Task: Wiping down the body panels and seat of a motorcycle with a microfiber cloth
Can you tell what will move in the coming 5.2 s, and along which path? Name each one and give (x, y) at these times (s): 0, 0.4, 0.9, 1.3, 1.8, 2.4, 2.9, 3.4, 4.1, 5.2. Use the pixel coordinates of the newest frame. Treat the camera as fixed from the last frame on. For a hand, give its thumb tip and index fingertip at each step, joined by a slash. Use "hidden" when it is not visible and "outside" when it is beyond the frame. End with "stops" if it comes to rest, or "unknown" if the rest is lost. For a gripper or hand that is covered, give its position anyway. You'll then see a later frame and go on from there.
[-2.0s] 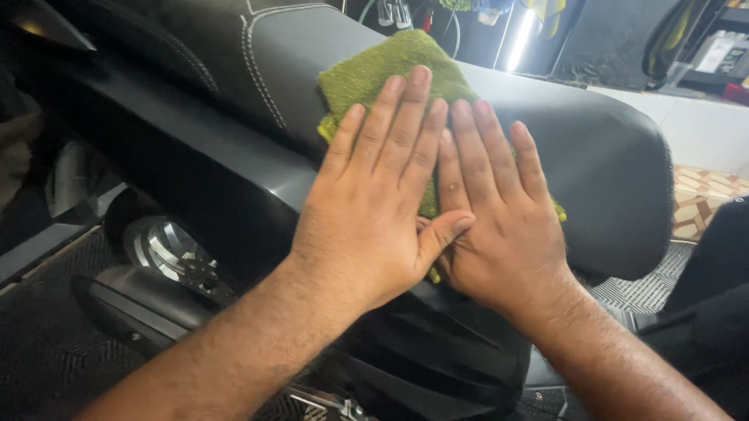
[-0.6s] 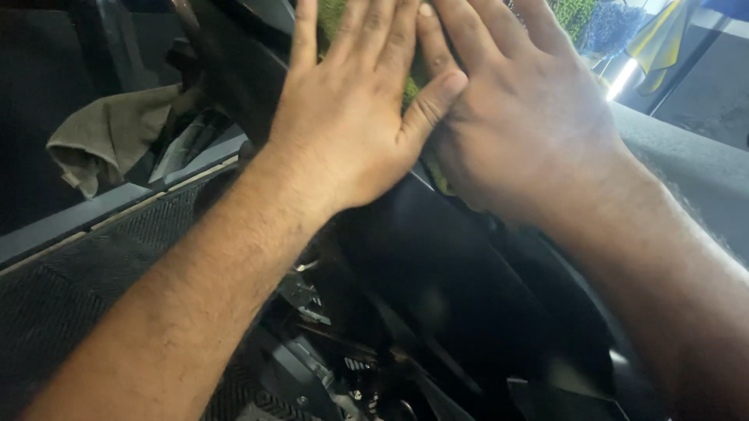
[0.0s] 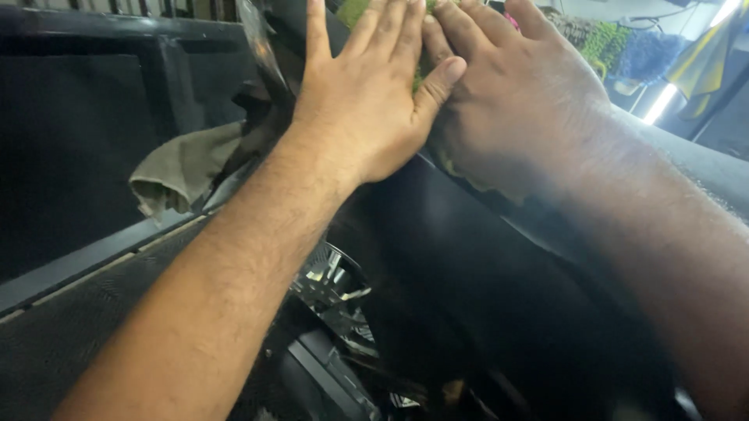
green microfiber cloth: (424, 70) (427, 135) (438, 112) (433, 79) (429, 64) (446, 45) (464, 37) (464, 37) (467, 49) (542, 92)
left hand: (465, 67)/outside (430, 37)/outside (421, 11)/outside outside outside outside outside outside (493, 6)/(458, 14) (633, 61)/(543, 43)
right hand: (414, 113)/(410, 14) (395, 93)/outside (402, 69)/(382, 6) (403, 52)/(397, 19) (406, 15)/(406, 24) (445, 11)/(439, 21) (491, 15)/(476, 31) (496, 12)/(473, 25) (505, 26)/(487, 48) (564, 73)/(532, 100)

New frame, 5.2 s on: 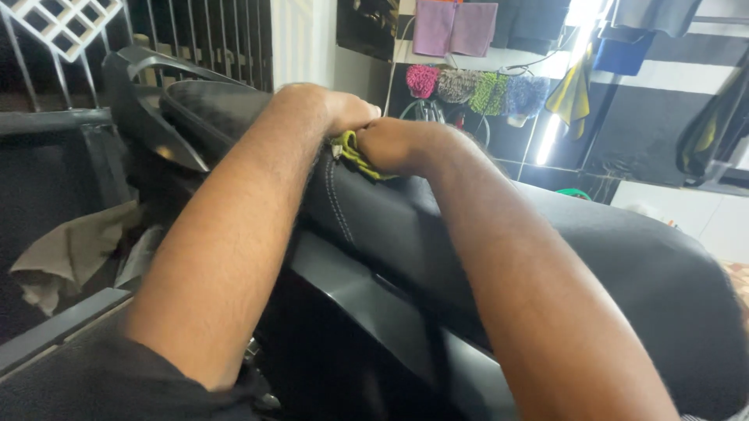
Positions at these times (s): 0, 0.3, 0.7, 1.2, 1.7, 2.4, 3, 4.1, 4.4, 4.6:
green microfiber cloth: (353, 152) (397, 181) (433, 199) (493, 213) (540, 222) (617, 246) (659, 266) (697, 313) (688, 325) (685, 327)
left hand: (391, 127)/(351, 115) (423, 153)/(388, 138) (463, 170)/(419, 156) (524, 165)/(467, 167) (579, 179)/(515, 176) (671, 185)/(588, 193) (741, 204)/(621, 199) outside/(709, 243) outside/(702, 247) outside/(687, 247)
right hand: (363, 137)/(358, 157) (407, 165)/(405, 184) (446, 185)/(456, 202) (495, 193)/(492, 207) (537, 200)/(545, 215) (608, 218)/(609, 227) (665, 224)/(640, 234) (731, 281)/(694, 282) (732, 301)/(697, 300) (740, 306)/(703, 302)

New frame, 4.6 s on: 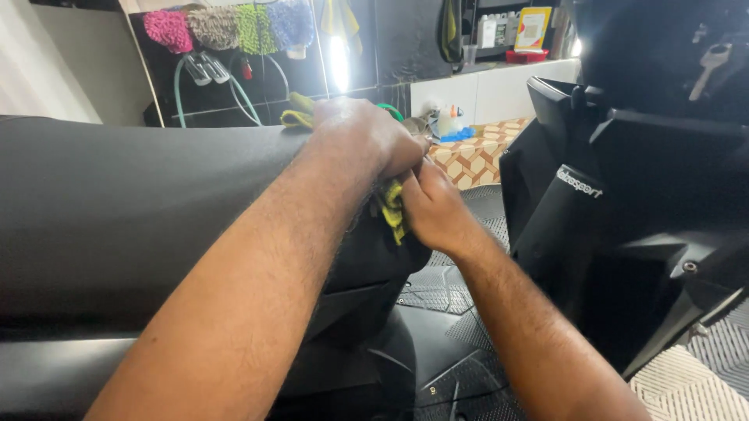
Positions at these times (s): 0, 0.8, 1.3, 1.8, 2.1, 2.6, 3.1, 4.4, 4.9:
green microfiber cloth: (391, 201) (374, 135) (399, 144) (400, 155) (374, 161) (329, 184) (247, 202) outside outside
left hand: (424, 140)/(380, 131) (467, 205)/(424, 169) (472, 237)/(440, 185) (458, 262)/(437, 188) (425, 265)/(412, 177) (382, 272)/(353, 175) (314, 282)/(261, 178) outside outside
right hand: (409, 169)/(398, 175) (426, 227)/(414, 207) (404, 259)/(409, 221) (380, 278)/(403, 223) (360, 284)/(394, 221) (324, 294)/(342, 227) (281, 301)/(270, 240) outside outside

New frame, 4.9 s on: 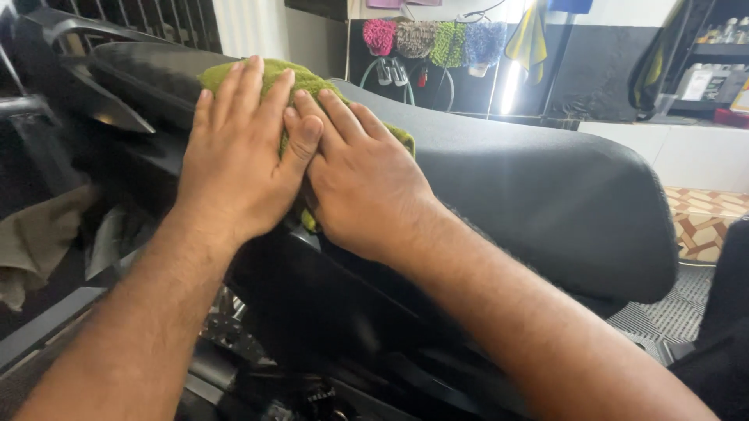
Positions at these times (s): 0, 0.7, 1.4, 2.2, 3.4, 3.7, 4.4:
green microfiber cloth: (298, 105) (290, 154) (356, 134) (430, 143) (499, 159) (517, 161) (490, 127)
left hand: (315, 121)/(287, 73) (307, 48)/(288, 76) (387, 76)/(347, 73) (461, 84)/(411, 106) (494, 181)/(477, 144) (500, 212)/(474, 169) (483, 137)/(465, 127)
right hand: (307, 179)/(286, 112) (275, 109)/(275, 84) (365, 108)/(367, 111) (427, 115)/(425, 127) (552, 172)/(509, 143) (560, 192)/(520, 145) (502, 130)/(486, 133)

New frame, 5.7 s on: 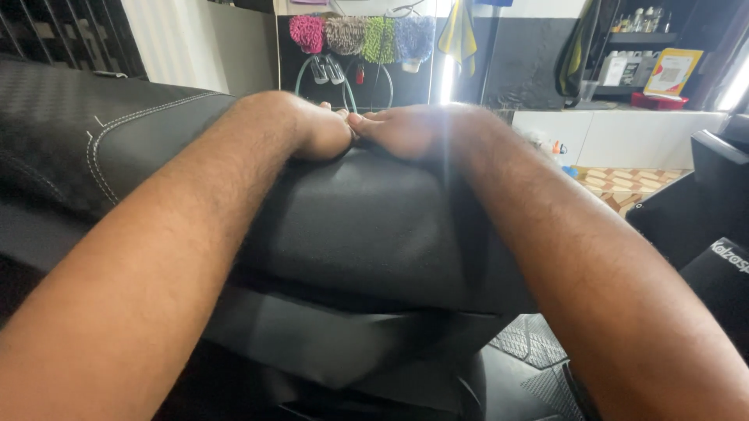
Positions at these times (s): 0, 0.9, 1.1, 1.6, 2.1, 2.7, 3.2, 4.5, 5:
green microfiber cloth: hidden (402, 133) (416, 141) (420, 158) (352, 172) (252, 162) (219, 132) (308, 141) (348, 144)
left hand: (356, 110)/(327, 113) (401, 136)/(390, 124) (402, 146)/(404, 130) (417, 175)/(402, 139) (355, 205)/(338, 144) (263, 190)/(253, 138) (217, 139)/(215, 114) (290, 108)/(280, 110) (344, 128)/(332, 116)
right hand: (341, 109)/(353, 123) (411, 123)/(414, 133) (424, 146)/(426, 135) (418, 190)/(434, 144) (350, 219)/(367, 155) (234, 221)/(270, 167) (182, 166)/(195, 120) (275, 94)/(301, 118) (329, 95)/(348, 129)

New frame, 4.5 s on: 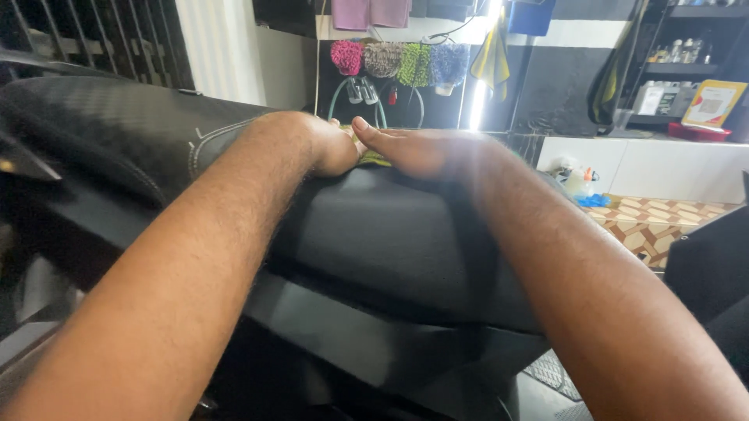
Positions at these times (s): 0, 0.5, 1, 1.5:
green microfiber cloth: (370, 154) (406, 159) (426, 154) (441, 172)
left hand: (359, 125)/(342, 126) (405, 144)/(389, 133) (424, 155)/(415, 143) (440, 182)/(427, 155)
right hand: (354, 113)/(363, 134) (402, 115)/(404, 146) (428, 145)/(424, 150) (443, 209)/(450, 163)

